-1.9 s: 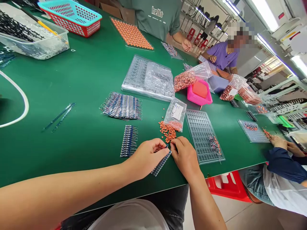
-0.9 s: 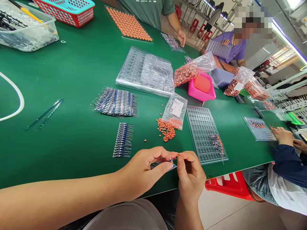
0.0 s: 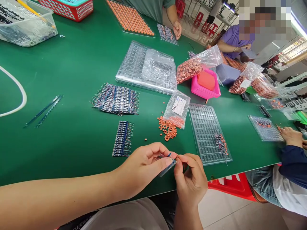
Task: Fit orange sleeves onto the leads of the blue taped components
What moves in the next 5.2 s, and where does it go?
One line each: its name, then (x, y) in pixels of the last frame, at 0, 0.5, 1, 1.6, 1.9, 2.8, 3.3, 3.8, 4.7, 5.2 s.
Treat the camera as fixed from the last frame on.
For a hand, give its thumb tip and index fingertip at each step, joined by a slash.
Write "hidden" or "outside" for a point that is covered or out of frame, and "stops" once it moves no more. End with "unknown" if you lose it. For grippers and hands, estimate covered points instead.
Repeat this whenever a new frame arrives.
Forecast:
blue taped component strip: (166, 168) (166, 167) (165, 168) (166, 170) (166, 169) (164, 177) (162, 184) (161, 185) (162, 183) (164, 176)
small orange sleeve: (177, 158) (176, 157) (176, 158) (177, 161) (178, 160) (177, 165) (176, 171) (175, 173) (174, 173) hidden
left hand: (174, 158)/(171, 161) (177, 158)/(170, 161) (174, 156)/(169, 160) (174, 159)/(171, 161) (174, 159)/(171, 161) (175, 161)/(172, 167) (175, 169)/(169, 174) (173, 170)/(168, 175) (172, 170)/(168, 177) (174, 166)/(174, 166)
right hand: (178, 161)/(177, 159) (177, 161)/(177, 155) (178, 162)/(178, 159) (179, 163)/(177, 161) (178, 163)/(178, 161) (178, 166)/(177, 164) (177, 173)/(175, 170) (175, 174)/(174, 171) (174, 174)/(173, 172) (178, 165)/(176, 163)

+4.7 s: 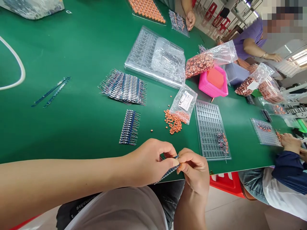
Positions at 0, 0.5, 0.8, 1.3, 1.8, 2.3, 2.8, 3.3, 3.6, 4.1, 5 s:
blue taped component strip: (167, 173) (169, 167) (170, 163) (170, 166) (169, 162) (168, 160) (165, 158) (166, 157) (171, 174) (170, 199) (173, 166)
small orange sleeve: (152, 130) (152, 130) (152, 130) (152, 130) (152, 130) (152, 130) (152, 130) (152, 130) (152, 130) (152, 130) (189, 150)
single component with wire leads: hidden hidden hidden hidden (183, 154) (184, 153) (191, 160) (226, 142) hidden hidden hidden
left hand: (178, 162)/(173, 169) (180, 158)/(179, 159) (180, 156)/(179, 158) (180, 160)/(178, 165) (179, 153)/(174, 155) (180, 152)/(174, 153) (180, 149)/(173, 152) (180, 149)/(173, 152) (183, 176)/(177, 177) (175, 214)/(174, 211) (181, 162)/(178, 162)
right hand: (180, 166)/(178, 164) (183, 158)/(181, 156) (184, 156)/(183, 154) (186, 161)/(182, 159) (190, 157)/(186, 156) (193, 155)/(187, 155) (201, 162)/(195, 161) (232, 141)/(229, 141) (211, 146)/(208, 141) (161, 135)/(153, 131) (191, 153)/(189, 155)

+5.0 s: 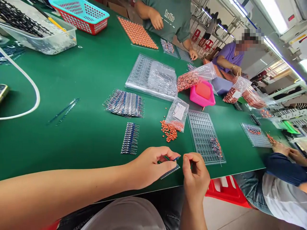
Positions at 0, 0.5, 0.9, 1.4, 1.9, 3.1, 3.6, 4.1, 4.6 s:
small orange sleeve: (184, 155) (180, 155) (179, 156) (180, 156) (179, 157) (179, 161) stops
left hand: (177, 165)/(174, 166) (178, 158)/(172, 160) (178, 157)/(172, 159) (179, 159)/(172, 161) (178, 158)/(172, 160) (178, 158)/(175, 160) (178, 160)/(174, 161) stops
right hand: (186, 158)/(185, 159) (181, 160)/(180, 157) (180, 161)/(179, 156) (181, 161)/(181, 157) (180, 161)/(180, 158) (180, 163)/(178, 163) stops

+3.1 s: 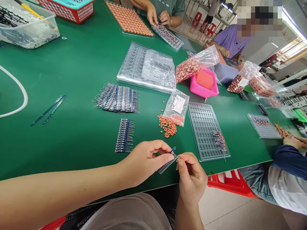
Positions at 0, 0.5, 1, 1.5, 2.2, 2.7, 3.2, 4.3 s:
blue taped component strip: (167, 165) (167, 165) (167, 166) (165, 169) (163, 174) stops
small orange sleeve: (178, 158) (178, 158) (178, 159) (177, 160) (175, 166) (175, 166) (174, 168) hidden
left hand: (176, 156)/(173, 157) (176, 157)/(173, 159) (176, 158)/(173, 160) (174, 157)/(171, 161) (174, 163)/(169, 168) (173, 163)/(169, 170) (173, 165)/(168, 172) (175, 161)/(169, 165)
right hand: (179, 160)/(178, 159) (179, 161)/(178, 160) (178, 160)/(178, 160) (178, 161)/(178, 160) (175, 166)/(175, 164) (174, 166)/(174, 165) (175, 168)/(174, 166) (176, 162)/(174, 162)

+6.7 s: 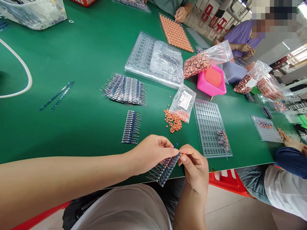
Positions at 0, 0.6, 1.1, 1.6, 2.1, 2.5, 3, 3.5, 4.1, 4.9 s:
blue taped component strip: (166, 169) (169, 169) (169, 169) (171, 168) (169, 167) (170, 162) (171, 161) (175, 161) (173, 164) (172, 172)
single component with wire leads: hidden hidden hidden hidden hidden hidden (181, 154) (182, 159) (226, 145) hidden
left hand: (182, 154)/(173, 154) (182, 157)/(177, 159) (180, 158)/(174, 164) (180, 158)/(174, 164) (178, 156)/(173, 162) (181, 151)/(177, 154) (180, 156)/(180, 152) (179, 157)/(172, 165) (182, 158)/(175, 164) (181, 181)/(180, 181)
right hand: (182, 155)/(180, 152) (184, 159)/(180, 158) (182, 160)/(178, 160) (182, 159)/(179, 160) (181, 158)/(178, 158) (184, 156)/(182, 153) (183, 155)/(183, 154) (186, 161)/(182, 159) (232, 150)/(227, 147) (179, 134)/(173, 125)

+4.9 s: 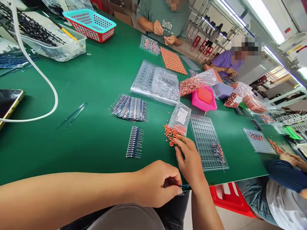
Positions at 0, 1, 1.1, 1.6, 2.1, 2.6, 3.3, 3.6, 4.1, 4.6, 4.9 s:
blue taped component strip: (173, 185) (173, 183) (173, 183) (171, 169) (170, 172) (168, 165) (166, 158) (166, 158) (166, 154) stops
pile of orange sleeves: (171, 134) (175, 137) (175, 138) (177, 144) stops
left hand: (181, 193)/(180, 194) (181, 191)/(181, 192) (180, 191)/(180, 192) (175, 170)/(174, 170) (176, 166)/(173, 165) (174, 156)/(172, 158) (173, 147)/(172, 150) (174, 148)/(174, 150) (173, 146)/(171, 148) stops
right hand: (178, 147)/(172, 139) (171, 150)/(162, 142) (173, 154)/(164, 145) (184, 149)/(185, 137) (182, 153)/(182, 140) (186, 144)/(181, 132) (190, 149)/(187, 142) (182, 161)/(179, 160) (181, 161)/(176, 158) (183, 162)/(180, 159) (181, 164)/(177, 159)

